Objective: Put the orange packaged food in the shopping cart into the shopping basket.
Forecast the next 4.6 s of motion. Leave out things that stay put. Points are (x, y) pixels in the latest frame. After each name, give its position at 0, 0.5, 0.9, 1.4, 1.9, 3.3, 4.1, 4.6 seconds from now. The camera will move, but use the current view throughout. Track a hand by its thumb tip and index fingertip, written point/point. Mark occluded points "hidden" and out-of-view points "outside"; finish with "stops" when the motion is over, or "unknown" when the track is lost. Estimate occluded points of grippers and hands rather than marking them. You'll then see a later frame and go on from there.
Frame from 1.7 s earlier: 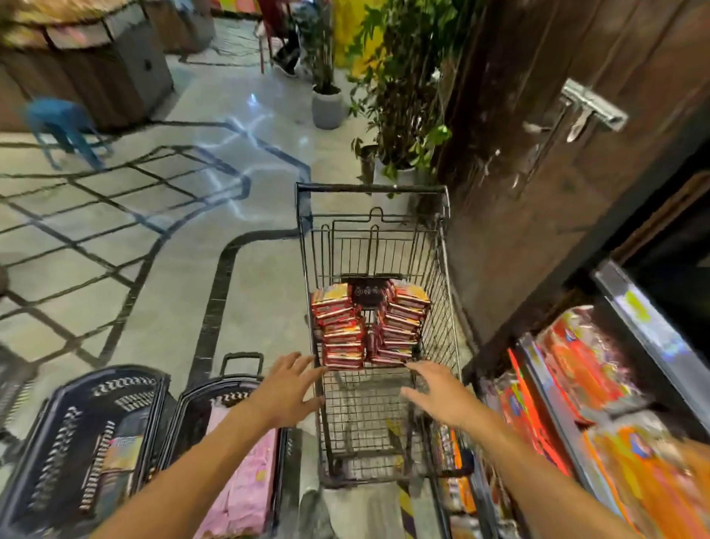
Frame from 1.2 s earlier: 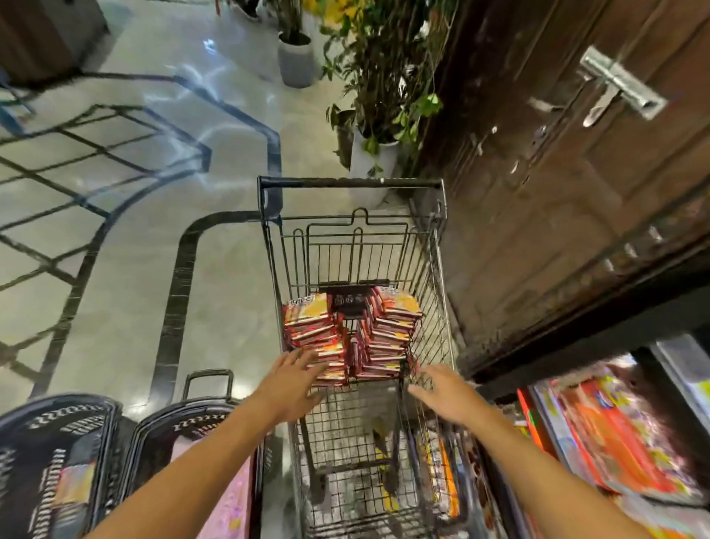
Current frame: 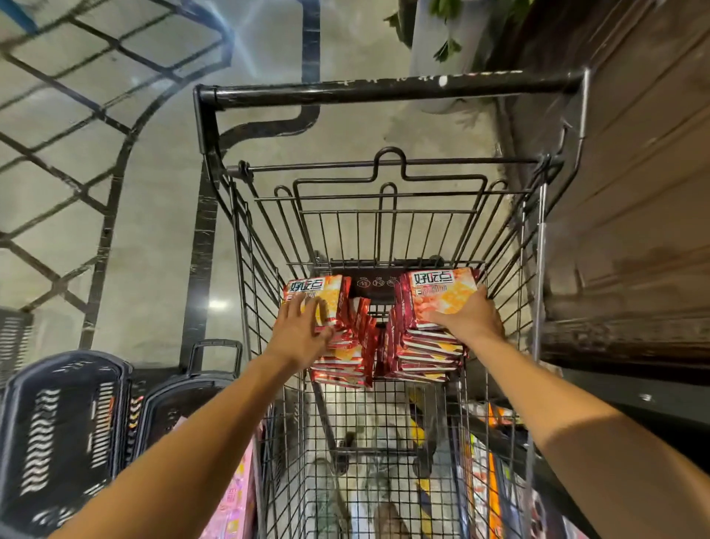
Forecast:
orange cracker packet with red edges: (314, 298) (320, 299) (335, 301) (340, 307) (311, 393) hidden outside outside
orange cracker packet with maroon edges: (443, 295) (448, 296) (440, 305) (443, 316) (453, 452) outside outside outside
left hand: (335, 324)/(318, 294) (339, 310)/(299, 287) (351, 319)/(311, 279) (340, 323)/(318, 280) (291, 430)/(262, 361) unknown
right hand: (420, 313)/(481, 289) (437, 310)/(482, 298) (438, 322)/(473, 310) (435, 336)/(494, 294) (448, 498)/(534, 429) unknown

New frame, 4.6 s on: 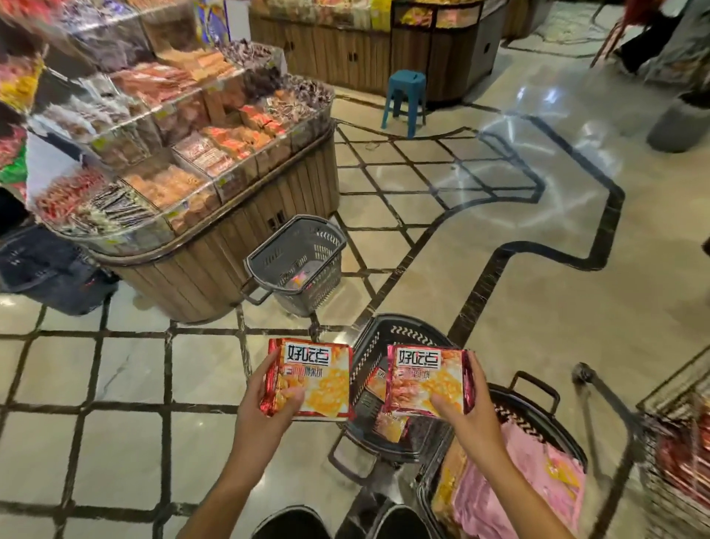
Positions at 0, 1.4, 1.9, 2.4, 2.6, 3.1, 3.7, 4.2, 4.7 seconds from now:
orange cracker packet with red edges: (309, 379) (376, 365) (386, 376) (387, 370) (392, 370) (389, 375) stops
orange cracker packet with maroon edges: (428, 381) (397, 407) (394, 414) (395, 416) (394, 420) (394, 417) (393, 414) (397, 406) (397, 406)
left hand: (303, 397)/(279, 355) (376, 362)/(374, 346) (385, 376)/(385, 360) (385, 371)/(385, 354) (390, 370)/(389, 354) (385, 385)/(390, 367) (382, 394)/(386, 380) (381, 354)/(387, 348) (373, 342)/(379, 335)
right hand: (431, 398)/(469, 354) (395, 409)/(419, 398) (389, 417)/(411, 407) (384, 427)/(393, 414) (381, 428)/(389, 418) (383, 423)/(384, 410) (389, 417)/(398, 408) (406, 387)/(411, 382) (412, 368)/(423, 356)

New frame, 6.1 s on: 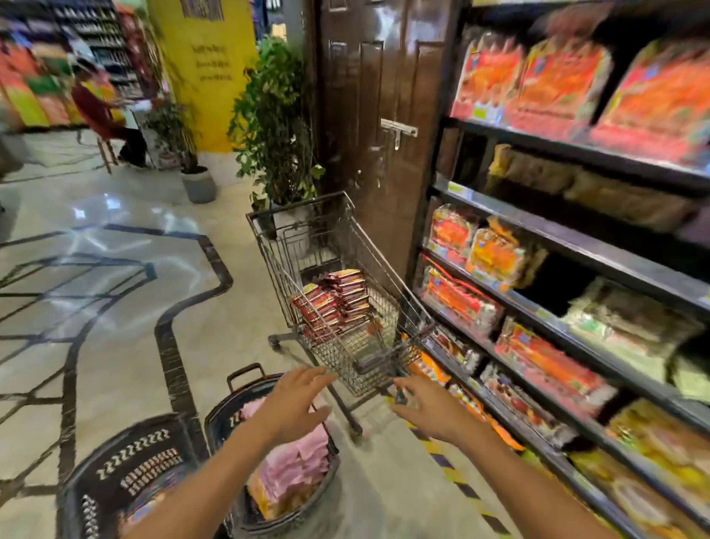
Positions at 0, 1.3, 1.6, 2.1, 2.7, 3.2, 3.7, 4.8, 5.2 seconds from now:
orange cracker packet with red edges: (307, 293) (307, 293) (307, 293) (307, 293) (307, 293) (304, 291) (304, 302) (315, 274) (295, 286)
orange cracker packet with maroon edges: (347, 275) (347, 275) (347, 275) (347, 275) (343, 289) (346, 286) (348, 287) (358, 274) (350, 274)
left hand: (331, 407)/(334, 375) (324, 281)/(320, 267) (328, 274)/(321, 261) (326, 287)/(317, 280) (321, 293)/(312, 288) (312, 282)/(300, 282) (313, 289)/(297, 294) (314, 265)/(301, 259) (294, 281)/(272, 270)
right hand: (393, 406)/(394, 378) (364, 268)/(363, 263) (358, 259)/(356, 256) (349, 268)/(351, 268) (336, 274)/(351, 273) (341, 271)/(354, 265) (342, 269)/(351, 266) (356, 257)/(361, 251) (348, 253)/(358, 235)

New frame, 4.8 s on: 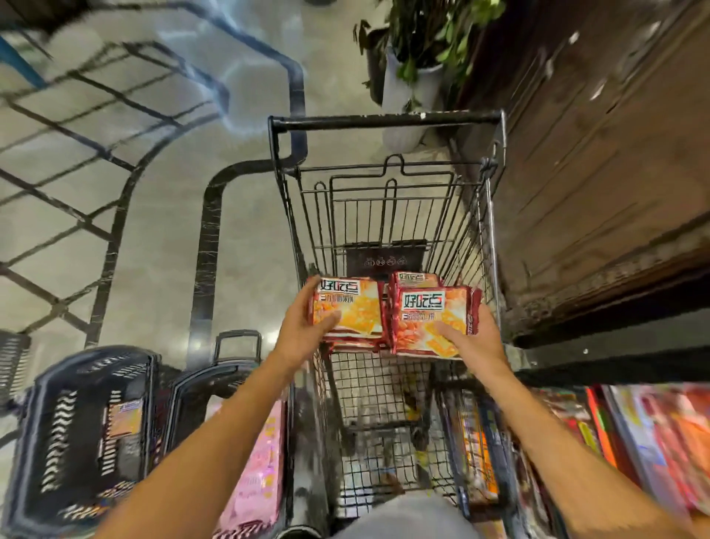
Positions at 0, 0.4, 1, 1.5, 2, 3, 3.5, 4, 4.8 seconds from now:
orange cracker packet with red edges: (348, 307) (249, 399) outside outside outside outside outside (22, 460) (82, 431)
orange cracker packet with maroon edges: (434, 321) (368, 444) outside outside outside outside outside (95, 466) (133, 457)
left hand: (338, 317)/(323, 283) (213, 449)/(181, 388) outside outside unknown
right hand: (435, 330)/(457, 308) (368, 463)/(439, 385) outside outside outside outside outside (97, 467)/(124, 436) (139, 467)/(157, 434)

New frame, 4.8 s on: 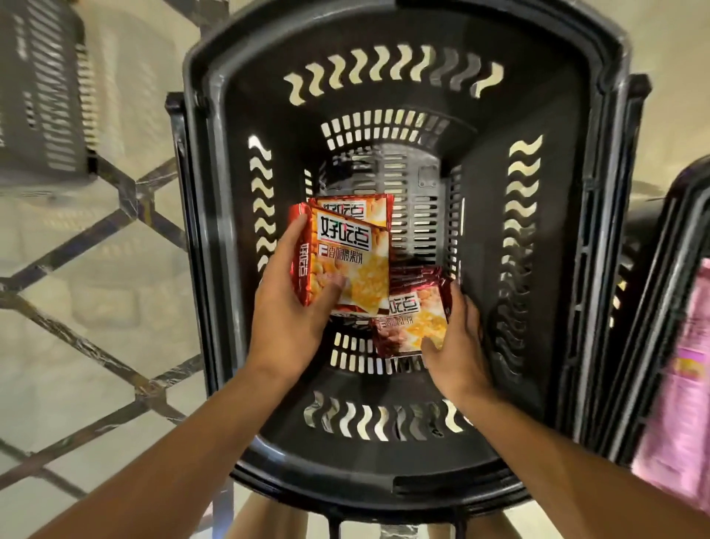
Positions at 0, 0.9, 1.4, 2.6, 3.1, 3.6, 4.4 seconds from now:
orange cracker packet with red edges: (343, 260) (362, 232) (358, 237) (370, 258) (370, 258) hidden hidden
left hand: (346, 277)/(304, 216) (347, 256)/(328, 208) (348, 306)/(366, 247) unknown
right hand: (425, 339)/(456, 282) (411, 361)/(401, 313) (412, 357)/(404, 310) unknown

